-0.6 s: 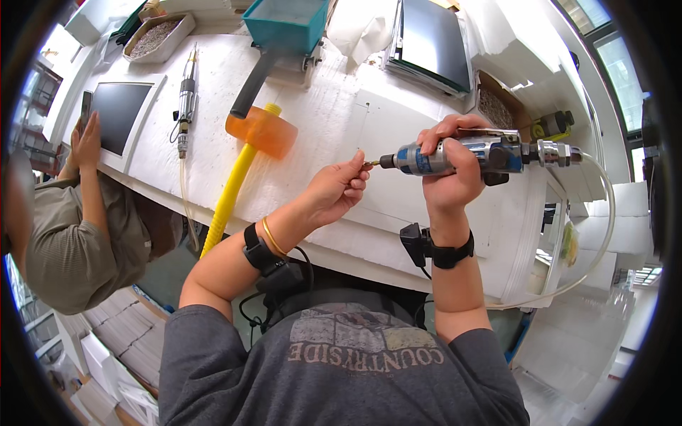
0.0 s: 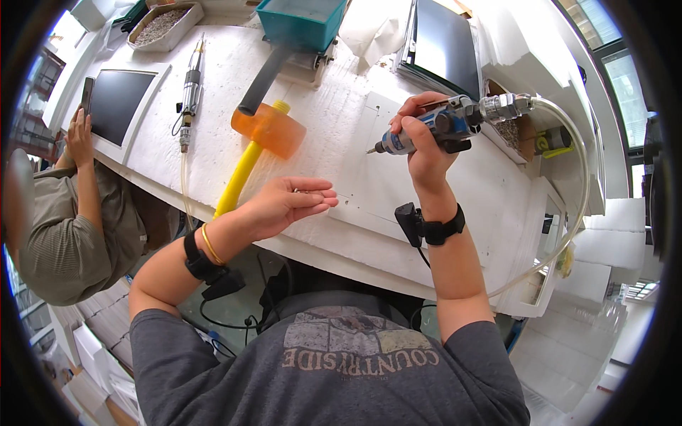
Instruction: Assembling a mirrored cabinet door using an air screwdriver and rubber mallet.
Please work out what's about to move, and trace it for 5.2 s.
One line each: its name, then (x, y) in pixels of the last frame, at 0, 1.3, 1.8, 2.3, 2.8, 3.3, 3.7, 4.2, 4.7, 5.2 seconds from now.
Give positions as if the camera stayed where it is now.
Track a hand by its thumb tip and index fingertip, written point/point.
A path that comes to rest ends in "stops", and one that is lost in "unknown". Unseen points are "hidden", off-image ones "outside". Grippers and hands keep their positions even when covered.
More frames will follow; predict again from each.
blue and silver air screwdriver: (442, 124) (428, 112) (476, 132) (479, 142) (479, 143) (462, 88) (451, 78) (439, 67) (445, 74) (468, 95)
handful of small screws: (305, 195) (324, 181) (341, 170) (351, 173) (355, 173) (356, 168) (350, 175) (354, 161) (350, 150) (353, 145)
left hand: (318, 195)/(329, 188) (338, 159)/(347, 158) (353, 146)/(362, 153) (364, 146)/(374, 159) (369, 147)/(374, 166) (361, 150)/(375, 156) (357, 157)/(369, 162) (367, 137)/(376, 148) (364, 127)/(371, 127) (361, 118)/(372, 128)
right hand: (409, 118)/(416, 101) (390, 113)/(393, 100) (454, 121)/(452, 100) (466, 134)/(467, 106) (463, 138)/(464, 109) (441, 80)/(442, 67) (429, 71)/(430, 60) (416, 66)/(415, 60) (425, 68)/(426, 58) (453, 86)/(453, 65)

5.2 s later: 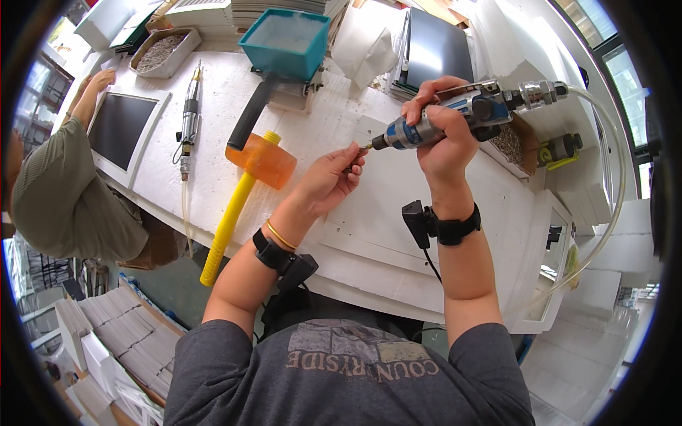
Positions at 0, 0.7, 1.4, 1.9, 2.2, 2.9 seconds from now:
blue and silver air screwdriver: (453, 117) (446, 110) (420, 94) (412, 92) (419, 92) (485, 225)
handful of small screws: (345, 171) (345, 179) (336, 216) (327, 220) (327, 220) (343, 222)
left hand: (352, 144)/(364, 153) (348, 152)/(367, 162) (349, 196)/(362, 199) (337, 195)/(346, 209) (336, 199)/(348, 203) (343, 181)/(353, 201)
right hand: (437, 110)/(436, 86) (422, 104)/(422, 85) (391, 99)/(390, 86) (381, 101)/(381, 90) (400, 85)/(402, 76) (457, 224)/(466, 185)

